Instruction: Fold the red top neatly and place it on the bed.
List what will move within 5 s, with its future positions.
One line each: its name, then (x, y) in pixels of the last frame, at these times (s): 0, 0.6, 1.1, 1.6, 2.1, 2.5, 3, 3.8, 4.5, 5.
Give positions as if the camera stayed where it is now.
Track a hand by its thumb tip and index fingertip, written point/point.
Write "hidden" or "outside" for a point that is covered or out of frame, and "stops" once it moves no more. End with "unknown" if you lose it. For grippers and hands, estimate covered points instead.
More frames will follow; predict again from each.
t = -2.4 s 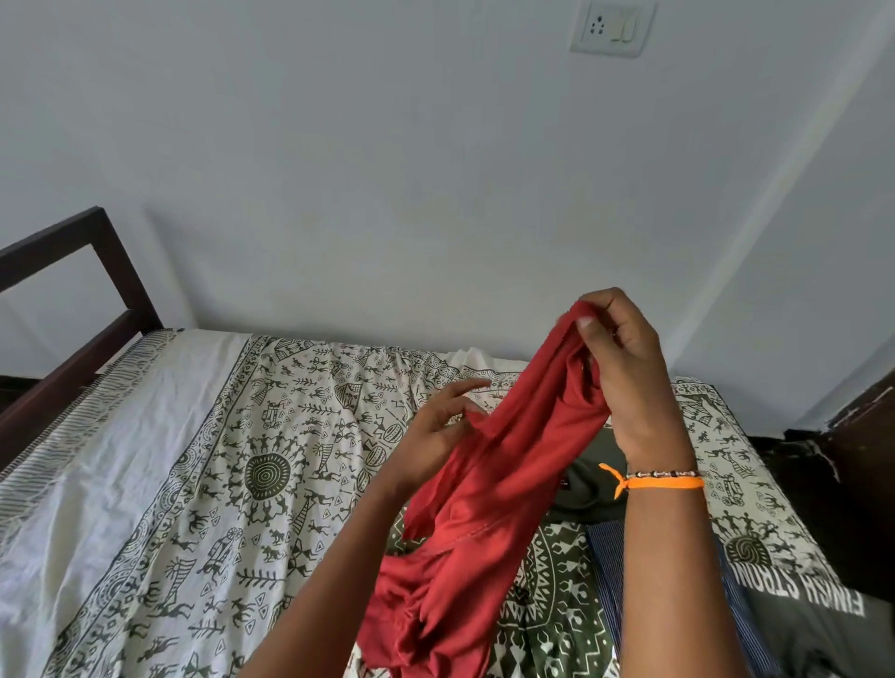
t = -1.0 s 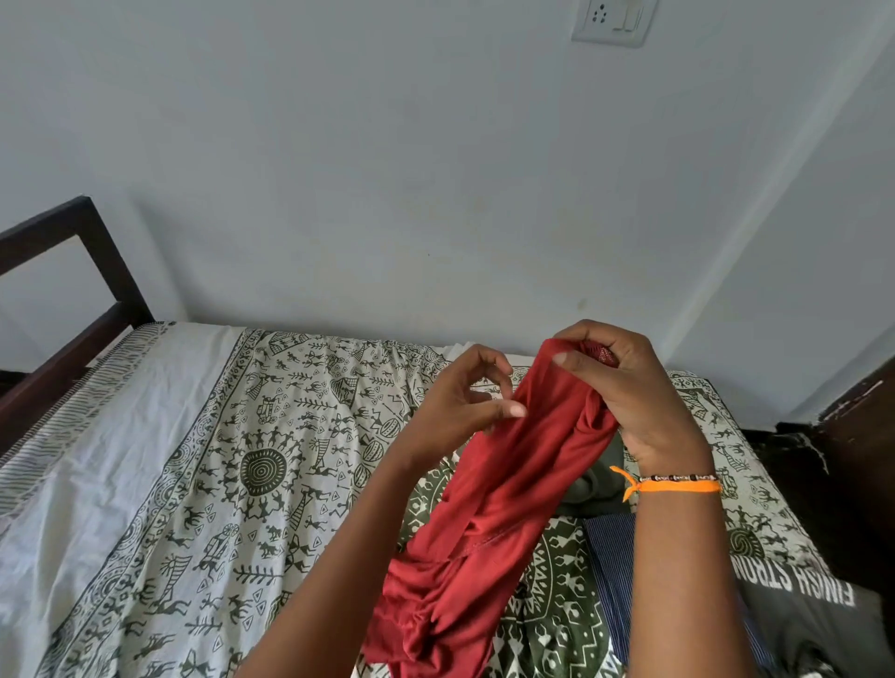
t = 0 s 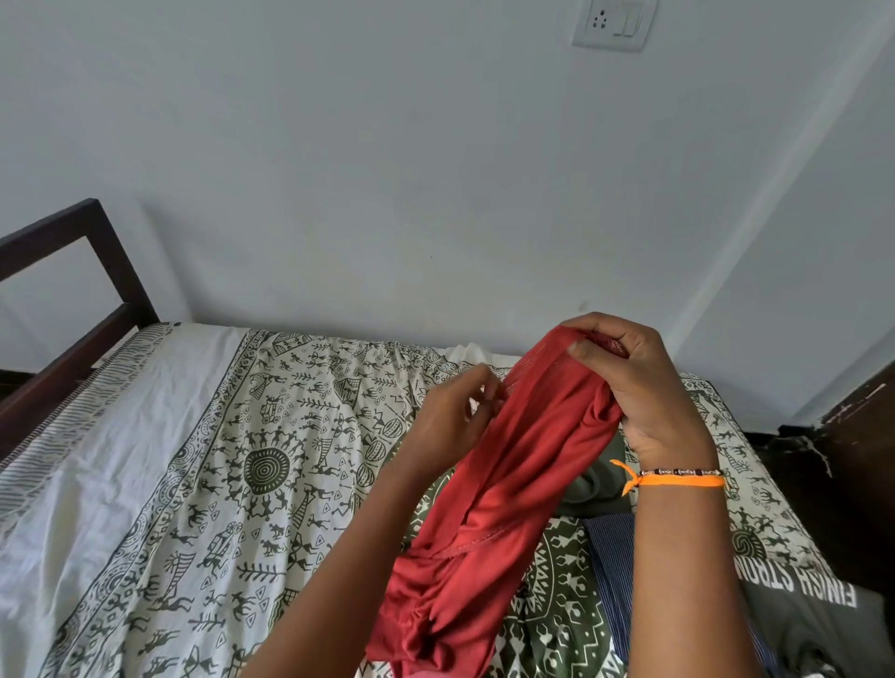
left hand: (486, 400)/(490, 400) (478, 429)/(453, 426) (511, 439)/(470, 425) (496, 436)/(531, 410) (528, 364)/(519, 359) (492, 405)/(483, 416) (440, 409)/(447, 400) (448, 430)/(472, 435) (538, 372)/(536, 370) (512, 391)/(519, 400)
right hand: (557, 345)/(552, 329) (591, 303)/(589, 288) (597, 304)/(596, 290) (541, 326)/(544, 310) (531, 344)/(533, 332) (525, 344)/(524, 330) (567, 325)/(572, 310) (594, 314)/(606, 308) (530, 328)/(528, 325) (530, 342)/(526, 342)

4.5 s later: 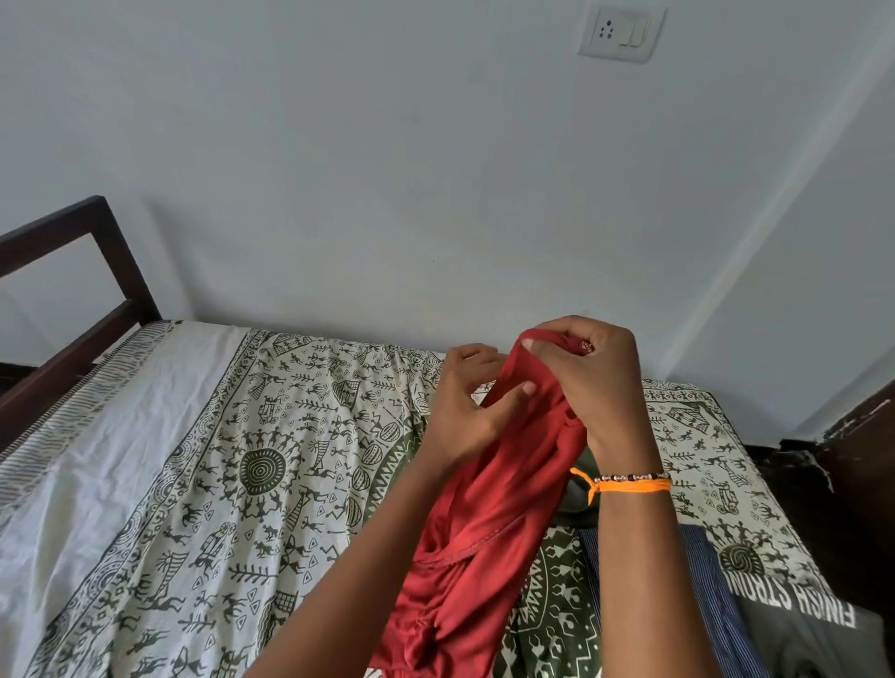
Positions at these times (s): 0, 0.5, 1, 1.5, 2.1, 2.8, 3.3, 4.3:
red top: (492, 510) (489, 516) (489, 515) (483, 509) (483, 519) (479, 519) (505, 534) (496, 529)
left hand: (533, 382)/(532, 380) (507, 400)/(513, 409) (469, 408)/(472, 415) (453, 413)/(456, 402) (454, 387)/(452, 364) (493, 422)/(487, 411) (507, 428)/(524, 422) (509, 461)/(486, 460)
right hand: (526, 337)/(524, 334) (525, 352)/(521, 352) (535, 351)/(532, 351) (575, 345)/(579, 343) (582, 364)/(588, 368) (568, 339)/(550, 325) (584, 346)/(570, 329) (566, 341)/(549, 327)

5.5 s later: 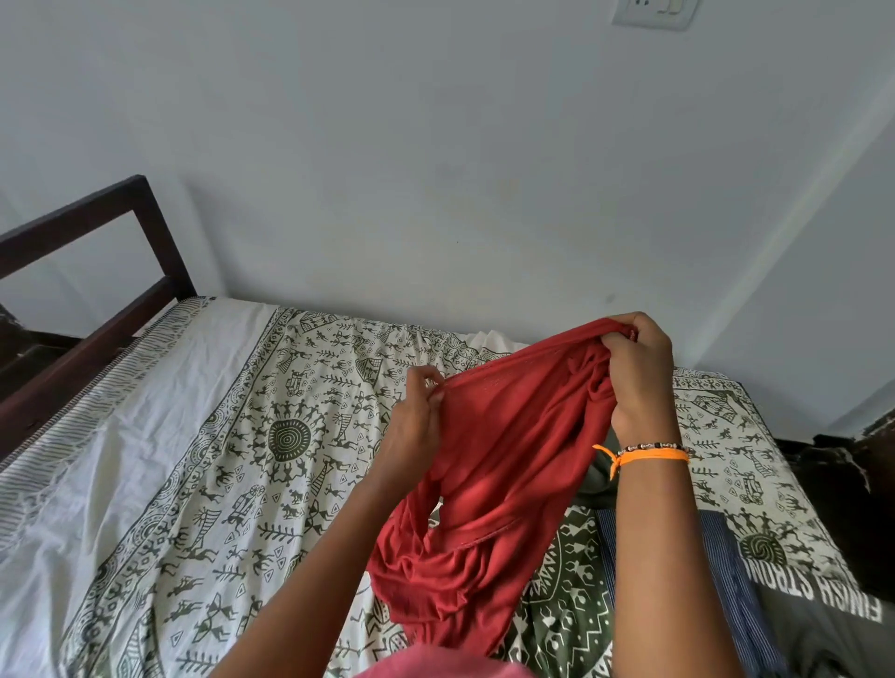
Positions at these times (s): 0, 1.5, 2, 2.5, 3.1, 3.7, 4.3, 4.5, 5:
red top: (492, 482) (495, 451) (497, 447) (474, 471) (492, 432) (473, 291) (431, 197) (441, 296) (413, 456)
left hand: (435, 391)/(442, 380) (478, 383)/(473, 378) (463, 386)/(461, 385) (442, 322)/(447, 308) (390, 375)/(399, 358) (356, 181)/(391, 125) (229, 80)/(245, 61) (277, 140)/(290, 143) (378, 324)/(391, 340)
right hand: (602, 337)/(596, 324) (566, 242)/(555, 239) (582, 251)/(568, 247) (490, 337)/(473, 301) (546, 254)/(539, 250) (503, 85)/(495, 91) outside (463, 88)/(460, 75) (444, 283)/(439, 265)

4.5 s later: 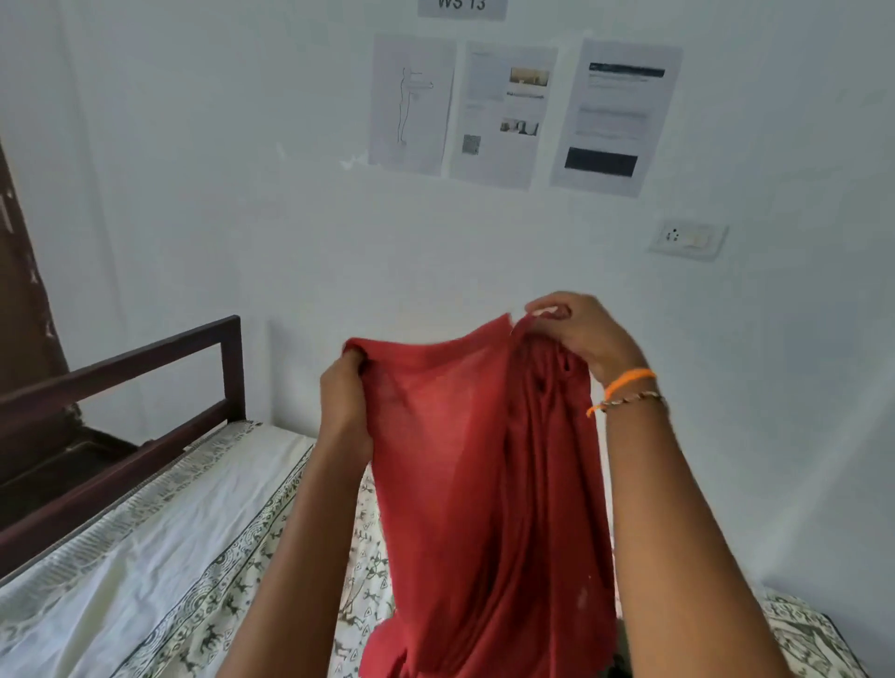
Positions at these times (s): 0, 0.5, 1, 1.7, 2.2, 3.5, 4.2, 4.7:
red top: (489, 503) outside outside outside (494, 661) outside outside outside
left hand: (370, 351)/(380, 355) (419, 510)/(429, 528) (441, 522)/(460, 541) (499, 507)/(497, 482) (543, 474)/(556, 466) (550, 493)/(556, 505) (531, 485)/(544, 486) (508, 514)/(524, 509)
right hand: (526, 324)/(524, 312) (488, 472)/(486, 456) (455, 523)/(450, 516) (532, 485)/(511, 464) (564, 466)/(547, 439) (566, 509)/(559, 505) (539, 484)/(551, 487) (551, 486)/(573, 492)

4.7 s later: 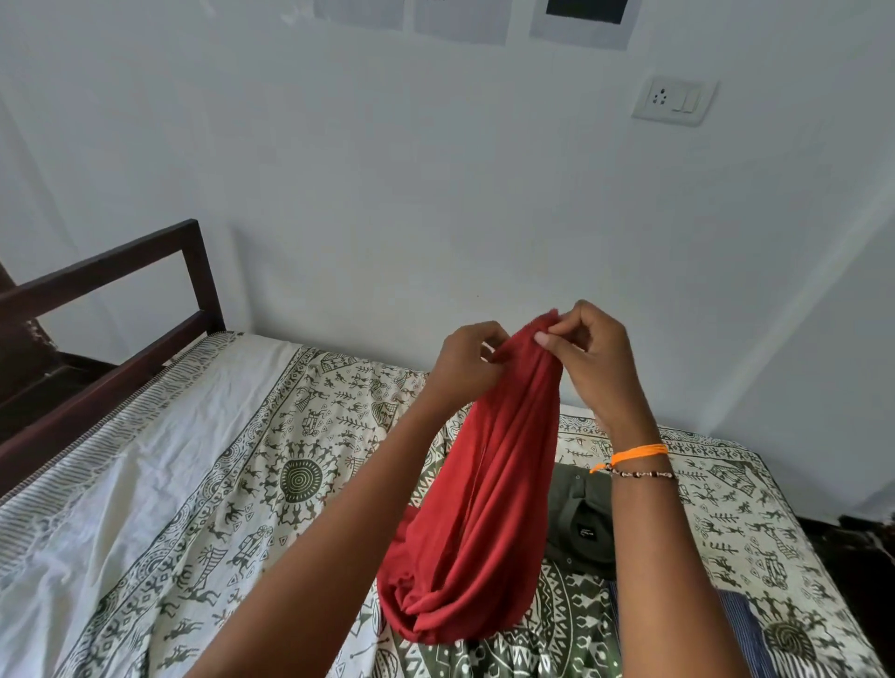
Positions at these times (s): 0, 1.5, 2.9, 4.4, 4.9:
red top: (482, 503) (499, 475) (510, 445) (531, 415) (501, 395)
left hand: (494, 367)/(510, 359) (535, 347)/(539, 344) (474, 372)/(496, 365) (509, 349)/(513, 346) (455, 326)/(458, 323)
right hand: (534, 336)/(555, 336) (585, 313)/(609, 314) (609, 247)/(632, 246) (616, 211)/(631, 203) (613, 229)/(617, 226)

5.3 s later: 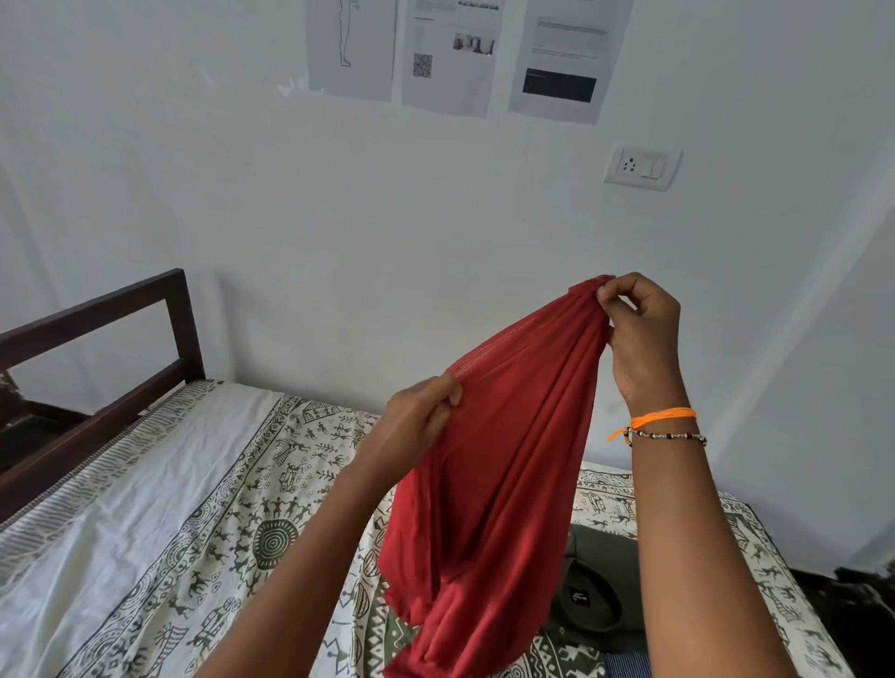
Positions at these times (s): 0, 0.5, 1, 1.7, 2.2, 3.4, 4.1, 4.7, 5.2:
red top: (496, 482) (518, 491) (492, 468) (478, 479) (515, 423) (454, 586) (501, 481) (439, 350) (441, 359)
left hand: (436, 408)/(454, 405) (505, 451)/(498, 448) (438, 346)/(438, 349) (442, 370)/(465, 345) (405, 363)/(415, 334) (454, 423)/(481, 446) (421, 388)/(435, 374) (413, 184)/(423, 182) (396, 177)/(407, 197)
right hand: (598, 301)/(597, 297) (599, 288)/(589, 278) (649, 327)/(633, 296) (522, 335)/(534, 346) (585, 257)/(581, 268) (481, 461)/(475, 442) (587, 328)/(578, 298) (565, 193)/(577, 193) (578, 204)/(587, 167)

